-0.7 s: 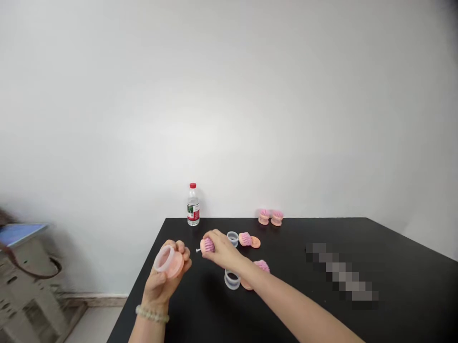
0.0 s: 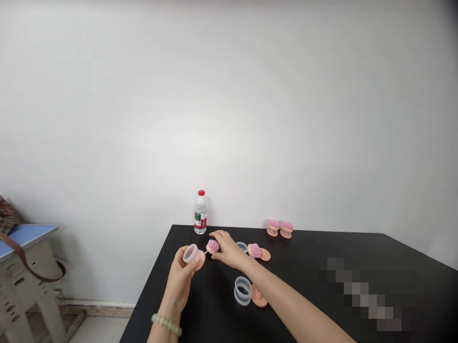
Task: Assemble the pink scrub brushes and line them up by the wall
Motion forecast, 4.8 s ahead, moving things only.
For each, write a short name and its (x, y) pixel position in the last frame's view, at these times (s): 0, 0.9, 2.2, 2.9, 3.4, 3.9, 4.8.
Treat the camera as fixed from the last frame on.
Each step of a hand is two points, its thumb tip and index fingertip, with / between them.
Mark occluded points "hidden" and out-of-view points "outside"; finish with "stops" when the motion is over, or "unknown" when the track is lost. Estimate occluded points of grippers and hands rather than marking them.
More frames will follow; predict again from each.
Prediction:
clear plastic brush body: (191, 254) (216, 269) (221, 278) (225, 275) (209, 270) (204, 269) (189, 251)
peach round brush cap: (199, 260) (226, 275) (232, 285) (237, 282) (233, 281) (227, 270) (218, 254)
left hand: (199, 255)/(194, 249) (227, 272)/(220, 270) (237, 286)/(222, 278) (232, 276)/(222, 275) (217, 266)/(212, 263) (210, 267)/(203, 264) (192, 250)/(189, 244)
right hand: (213, 258)/(208, 237) (222, 296)/(223, 254) unknown

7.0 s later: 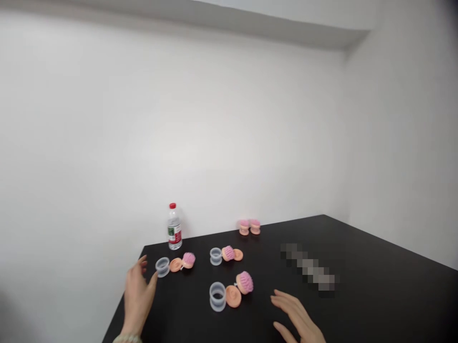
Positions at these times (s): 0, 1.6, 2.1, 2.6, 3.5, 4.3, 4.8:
pink bristle brush head: (244, 224) (237, 223) (208, 292) (215, 304) stops
clear plastic brush body: (244, 229) (234, 227) (196, 303) (204, 310) (202, 312) stops
peach round brush cap: (244, 232) (233, 230) (191, 308) (199, 316) (195, 319) stops
right hand: (281, 318)/(272, 301) (234, 225)/(236, 221) (203, 310)/(202, 288) (211, 322)/(211, 304) (212, 340)/(209, 283) (210, 330)/(210, 296) (217, 336)/(208, 290)

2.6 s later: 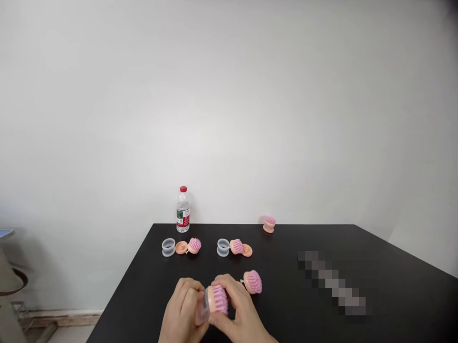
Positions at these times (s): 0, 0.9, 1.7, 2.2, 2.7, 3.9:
pink bristle brush head: (218, 300) (218, 299) (219, 301) (218, 302) (216, 299) (183, 289)
clear plastic brush body: (204, 304) (201, 306) (203, 307) (202, 308) (202, 306) (139, 287)
peach round brush cap: (198, 308) (194, 310) (195, 311) (194, 311) (195, 310) (149, 296)
left hand: (206, 303)/(205, 304) (212, 312)/(207, 301) (219, 321)/(208, 302) (216, 320)/(205, 306) (215, 323)/(203, 306) (135, 307)/(150, 271)
right hand: (210, 316)/(212, 297) (209, 335)/(213, 275) (208, 325)/(212, 289) (215, 331)/(210, 282) (208, 335)/(211, 277) (183, 305)/(180, 282)

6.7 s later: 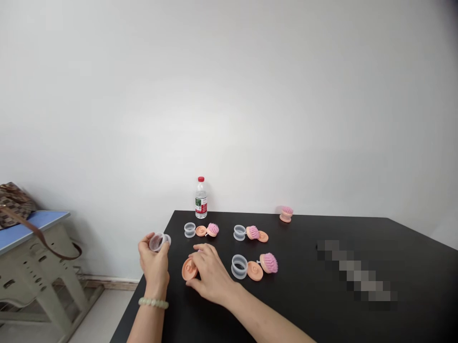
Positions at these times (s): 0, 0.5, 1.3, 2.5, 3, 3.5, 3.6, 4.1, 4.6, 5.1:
clear plastic brush body: (160, 244) (167, 243) (176, 253) stops
pink bristle brush head: (286, 212) (286, 212) (286, 212) (286, 212) (287, 209) (292, 208) (288, 208) (246, 259) (247, 267) (247, 274)
clear plastic brush body: (286, 216) (286, 216) (286, 216) (286, 216) (285, 214) (285, 211) (279, 211) (232, 264) (235, 270) (233, 276)
peach round brush cap: (285, 219) (285, 219) (285, 219) (285, 219) (284, 217) (282, 212) (275, 212) (226, 266) (227, 272) (228, 279)
left hand: (168, 238)/(154, 234) (171, 239)/(166, 234) (177, 249)/(174, 238) unknown
right hand: (187, 284)/(189, 267) (183, 276)/(186, 271) (226, 263)/(222, 271) (291, 223)/(294, 217) (285, 209)/(290, 206) (282, 204)/(292, 203) (276, 206)/(287, 203) (239, 273)/(241, 246) (238, 275)/(241, 261) (238, 285)/(239, 266)

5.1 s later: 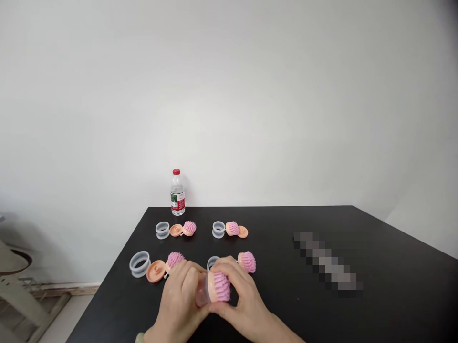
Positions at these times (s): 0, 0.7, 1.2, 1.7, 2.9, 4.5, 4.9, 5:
pink bristle brush head: (219, 287) (216, 279) (217, 280) (217, 279) (219, 287) (288, 246) (289, 254) (288, 255)
clear plastic brush body: (203, 290) (201, 282) (202, 282) (204, 281) (201, 294) hidden (197, 319) (199, 307)
peach round brush cap: (198, 293) (195, 285) (196, 285) (197, 285) (193, 298) hidden (206, 333) (207, 326)
left hand: (221, 299)/(207, 285) (201, 282)/(206, 277) (206, 283)/(208, 275) (205, 284)/(208, 274) (215, 306)/(208, 272) unknown
right hand: (207, 302)/(210, 279) (214, 305)/(211, 261) (208, 305)/(211, 259) (212, 298)/(212, 258) (206, 312)/(210, 263) (282, 257)/(275, 242) (281, 262)/(273, 239) (277, 249)/(272, 230)

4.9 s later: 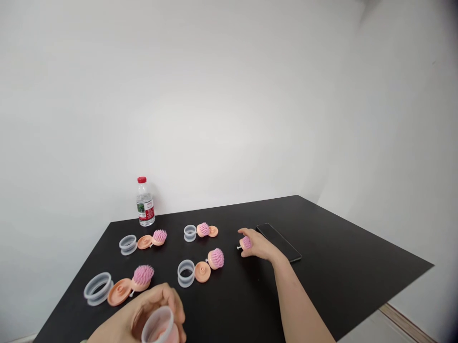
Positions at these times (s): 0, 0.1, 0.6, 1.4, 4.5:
clear plastic brush body: (158, 326) (161, 313) (164, 287) (168, 289) (237, 305)
peach round brush cap: (168, 336) (170, 329) (176, 288) (181, 288) (262, 248)
black smartphone: (280, 242) (280, 242) (280, 242) (280, 242) (287, 236)
left hand: outside/(176, 313) outside/(176, 300) (172, 303)/(168, 272) (179, 296)/(167, 283) (226, 312)/(244, 293)
right hand: (245, 253)/(238, 234) (241, 242)/(237, 226) (185, 324)/(178, 270) (176, 312)/(177, 278) (296, 254)/(308, 233)

